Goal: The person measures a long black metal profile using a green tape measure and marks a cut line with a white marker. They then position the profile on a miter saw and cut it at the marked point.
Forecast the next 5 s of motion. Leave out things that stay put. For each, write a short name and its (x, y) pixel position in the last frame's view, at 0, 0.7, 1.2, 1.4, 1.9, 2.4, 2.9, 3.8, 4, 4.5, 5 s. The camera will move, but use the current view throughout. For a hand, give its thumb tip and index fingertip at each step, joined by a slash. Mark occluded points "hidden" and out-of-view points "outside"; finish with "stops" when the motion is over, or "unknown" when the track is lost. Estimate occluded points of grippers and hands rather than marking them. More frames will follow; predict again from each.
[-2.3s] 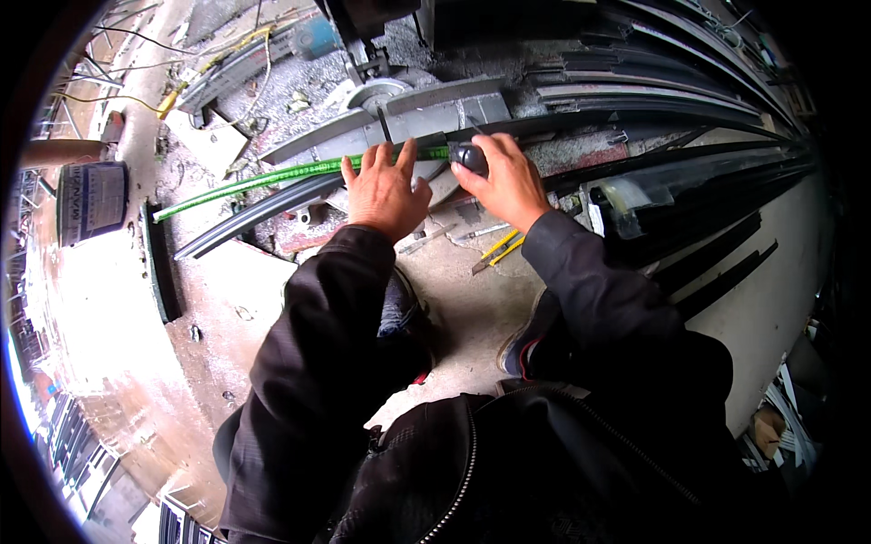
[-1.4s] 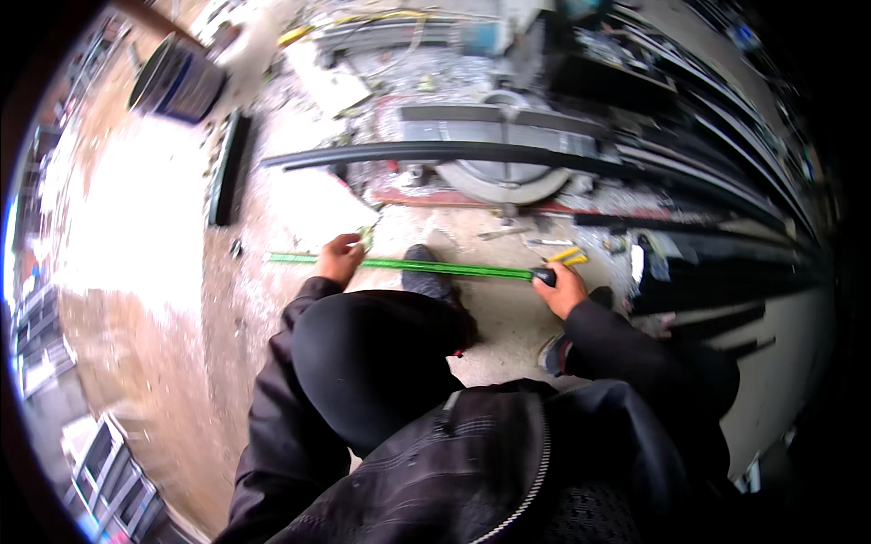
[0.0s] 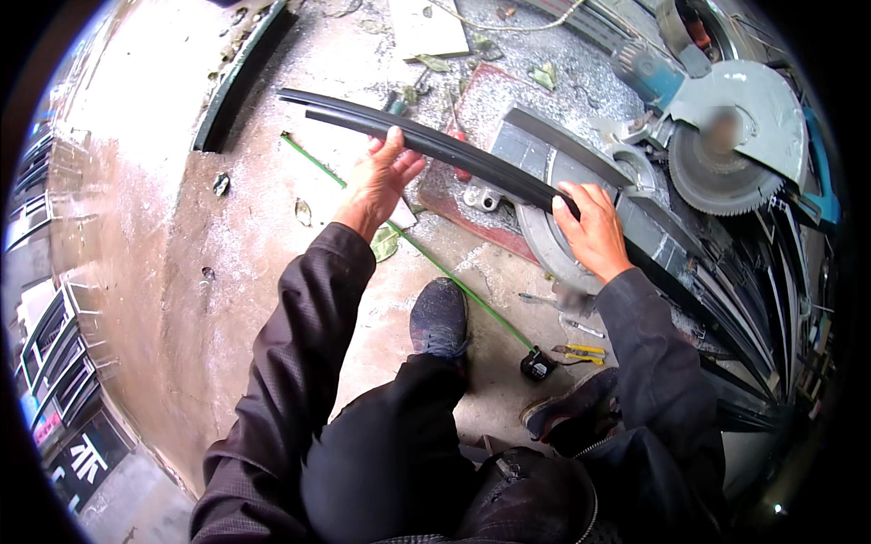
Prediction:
long black metal profiles: (490, 167) (478, 164) (483, 170) (487, 174) (491, 184) (562, 218) (600, 241) (612, 249) stops
left hand: (396, 129)/(399, 136) (397, 135)/(402, 138) (390, 130)/(402, 137) (392, 132)/(404, 140) (414, 154)/(430, 165) (412, 184)/(395, 147) (450, 204)/(413, 152) (454, 224)/(418, 159) stops
right hand: (559, 203)/(564, 188) (566, 211)/(572, 203) (598, 236)/(599, 222) (598, 243)/(602, 224) (608, 263)/(618, 252) (673, 315)/(680, 303) (684, 330)/(696, 320) (689, 337)/(697, 329) stops

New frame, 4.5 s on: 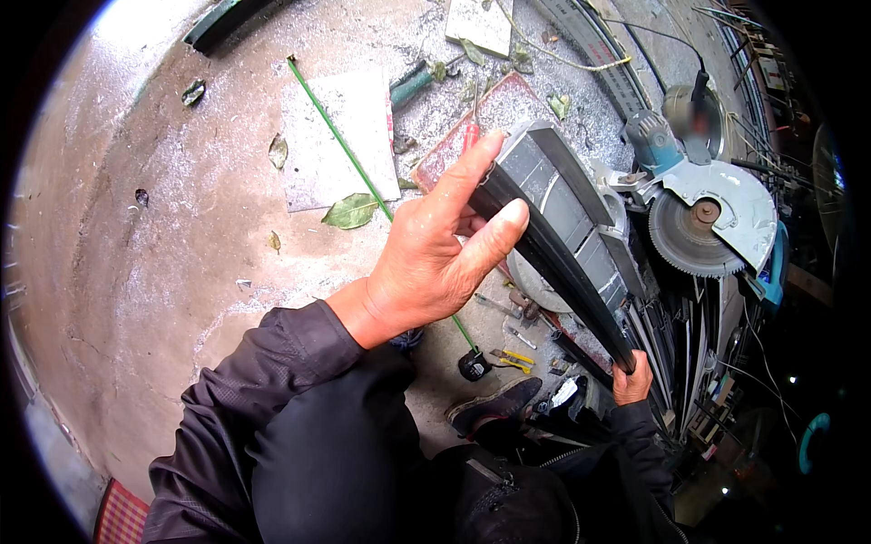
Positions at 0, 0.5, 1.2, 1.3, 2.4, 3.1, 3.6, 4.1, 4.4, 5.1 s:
long black metal profiles: (568, 275) (568, 274) (567, 273) (557, 268) (567, 256) (565, 236) (565, 227) (565, 217) stops
left hand: (519, 222)/(496, 142) (523, 222)/(492, 145) (515, 216)/(489, 147) (501, 202)/(478, 138) (478, 185)/(520, 149) (447, 105)/(454, 93) (439, 91)/(444, 78) (423, 75)/(428, 63) (418, 71)/(424, 58) (430, 74)/(433, 63)
right hand: (617, 360)/(628, 357) (619, 361)/(629, 358) (618, 360)/(627, 355) (615, 356)/(626, 351) (557, 272)/(577, 268) (542, 193)/(547, 195) (547, 186)/(555, 181) (582, 231)/(558, 236) (584, 225)/(563, 226) (586, 223)/(563, 225)

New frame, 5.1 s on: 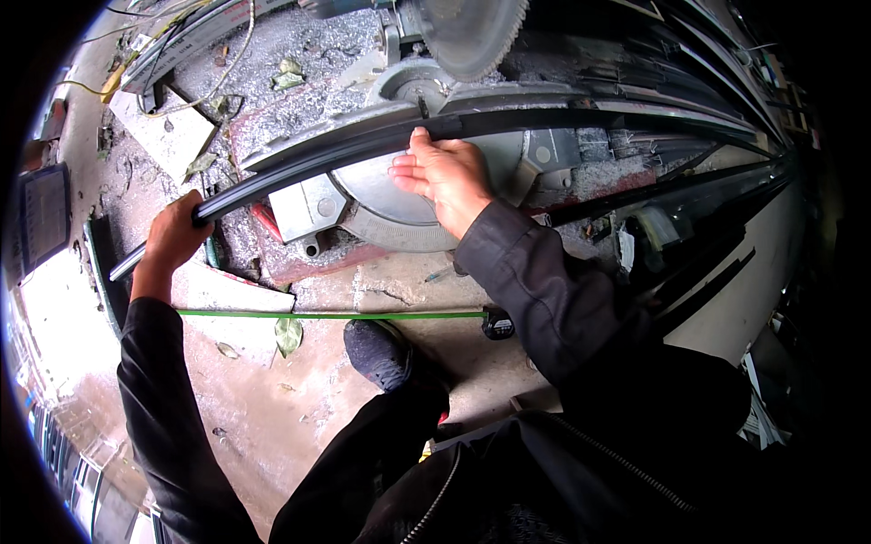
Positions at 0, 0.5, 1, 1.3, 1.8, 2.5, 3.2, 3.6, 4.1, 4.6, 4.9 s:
long black metal profiles: (397, 135) (408, 131) (398, 135) (401, 137) (425, 131) (441, 124) (422, 128) (420, 128) (416, 128) (416, 130) (389, 139)
left hand: (205, 221)/(197, 213) (251, 200)/(246, 185) (237, 205)/(233, 204) (231, 204)/(227, 201) (232, 206)/(226, 199) (247, 198)/(240, 191) (251, 200)/(241, 190) stops
right hand: (413, 127)/(405, 153) (405, 130)/(398, 155) (396, 133)/(391, 161) (544, 114)/(536, 130) (602, 106)/(593, 119) (611, 109)/(605, 117) (609, 105)/(605, 114) (610, 106)/(605, 116) (611, 105)/(616, 102) (446, 137)/(455, 126) (404, 145)/(408, 136)

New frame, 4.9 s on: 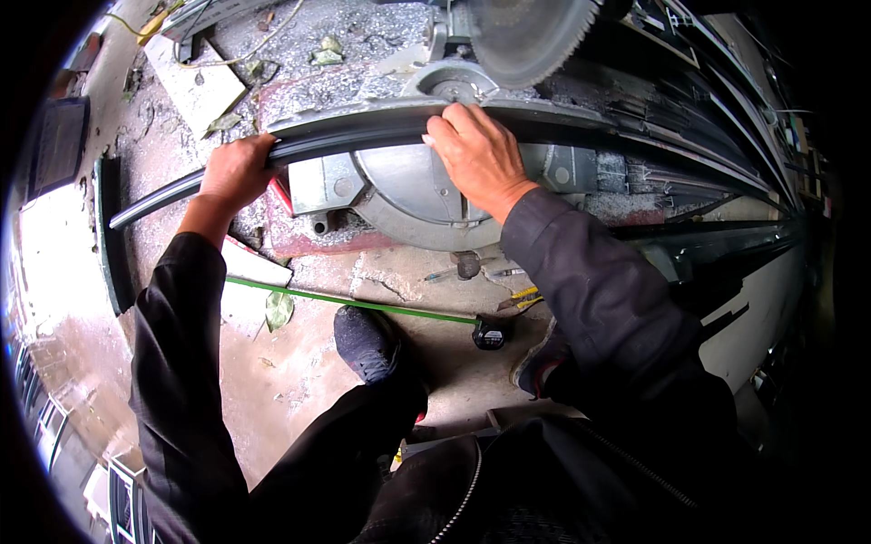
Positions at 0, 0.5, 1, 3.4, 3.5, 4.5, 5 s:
miter saw head with blue handle: (528, 27) (528, 27) (528, 27) (585, 143) (585, 147) (572, 159) (570, 162)
right hand: (434, 140)/(439, 132) (444, 140)/(445, 142) (446, 138)/(446, 142) (738, 148)/(750, 87) (737, 160)/(753, 96) (724, 202)/(755, 133) (719, 210)/(754, 142)

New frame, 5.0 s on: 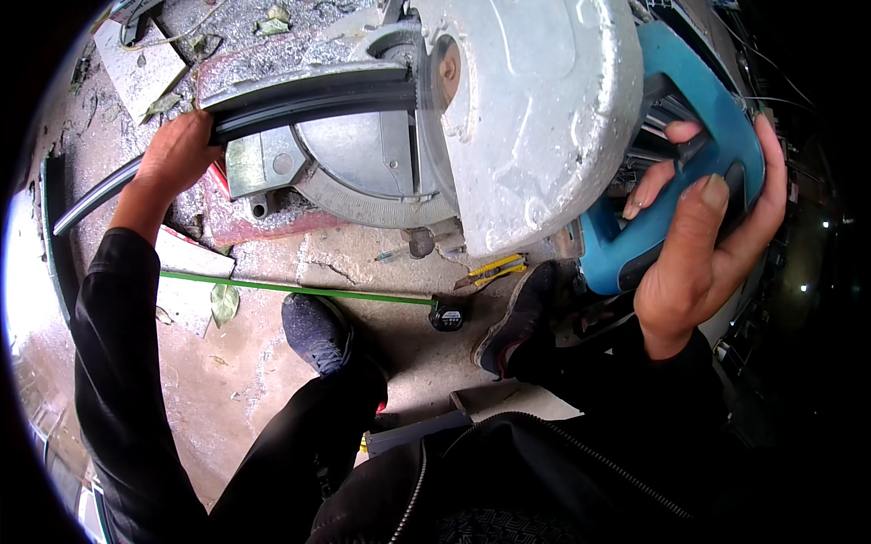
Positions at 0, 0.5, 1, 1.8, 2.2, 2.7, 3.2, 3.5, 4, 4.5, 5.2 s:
long black metal profiles: (377, 97) (378, 96) (376, 97) (378, 98) (377, 98) (376, 98) (375, 98) (377, 97) (373, 95) (268, 117) (250, 117)
miter saw head with blue handle: (542, 122) (541, 123) (539, 122) (541, 116) (537, 118) (535, 118) (532, 118) (532, 118) (520, 121) (542, 76) (572, 80)
right hand: (716, 184)/(750, 118) (713, 184)/(748, 118) (714, 188)/(749, 119) (722, 167)/(746, 104) (717, 175)/(747, 113) (714, 176)/(746, 112) (712, 176)/(744, 112) (714, 176)/(746, 116) (699, 180)/(739, 120) (638, 180)/(713, 120) (620, 189)/(724, 142)

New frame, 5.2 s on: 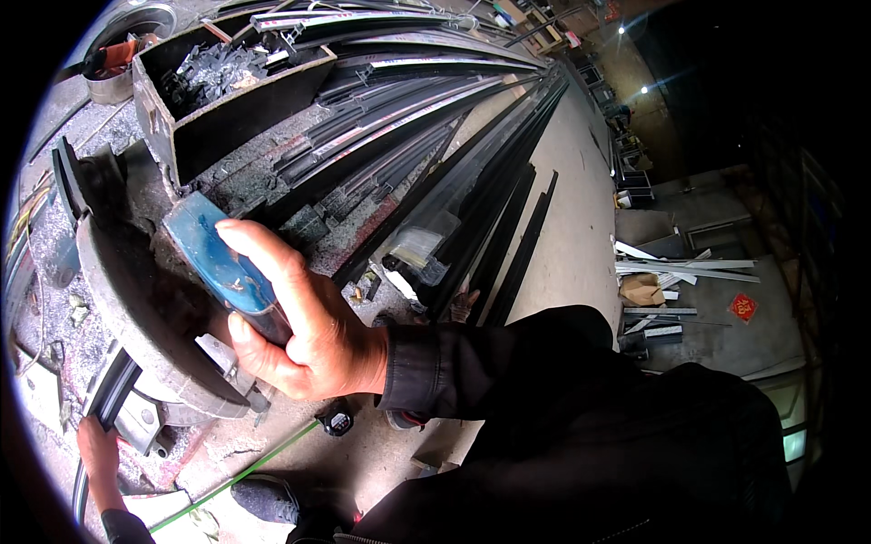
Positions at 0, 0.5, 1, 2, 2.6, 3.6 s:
long black metal profiles: (117, 381) (116, 380) (120, 377) (120, 376) (120, 373) (121, 402)
miter saw head with blue handle: (161, 299) (159, 303) (165, 305) (171, 312) (176, 317) (133, 252)
right hand: (237, 324)/(238, 217) (241, 335)/(243, 232) (250, 339)/(251, 249) (261, 347)/(263, 275) (269, 359)/(271, 295) (106, 30)/(114, 39)

